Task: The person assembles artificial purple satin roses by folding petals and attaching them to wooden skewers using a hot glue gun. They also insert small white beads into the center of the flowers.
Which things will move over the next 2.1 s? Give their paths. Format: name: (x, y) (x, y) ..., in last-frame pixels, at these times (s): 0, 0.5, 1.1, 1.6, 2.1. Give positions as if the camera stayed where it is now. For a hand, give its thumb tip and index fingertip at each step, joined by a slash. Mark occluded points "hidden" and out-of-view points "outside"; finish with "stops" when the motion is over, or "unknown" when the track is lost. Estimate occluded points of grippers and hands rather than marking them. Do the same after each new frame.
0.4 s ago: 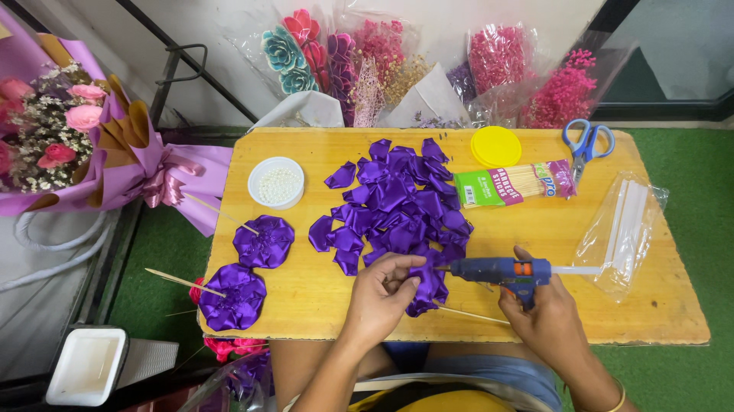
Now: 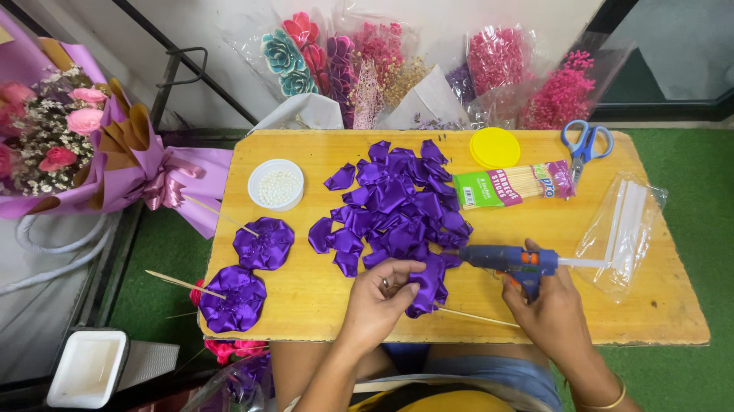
blue hot glue gun: (512, 260) (528, 245) (527, 251) stops
purple satin petal: (428, 276) (401, 272) (366, 310) (420, 304) (430, 311)
purple satin rose on a wooden skewer: (425, 301) (425, 301) (419, 298) (480, 331) (463, 327)
left hand: (418, 286)/(423, 266) (396, 280)/(393, 251) (363, 319)/(358, 288) (416, 321)/(422, 285) (428, 334)/(436, 288)
right hand: (508, 284)/(530, 244) (516, 264)/(547, 270) (447, 309)/(445, 308) (467, 341)/(476, 328) (453, 327)/(458, 322)

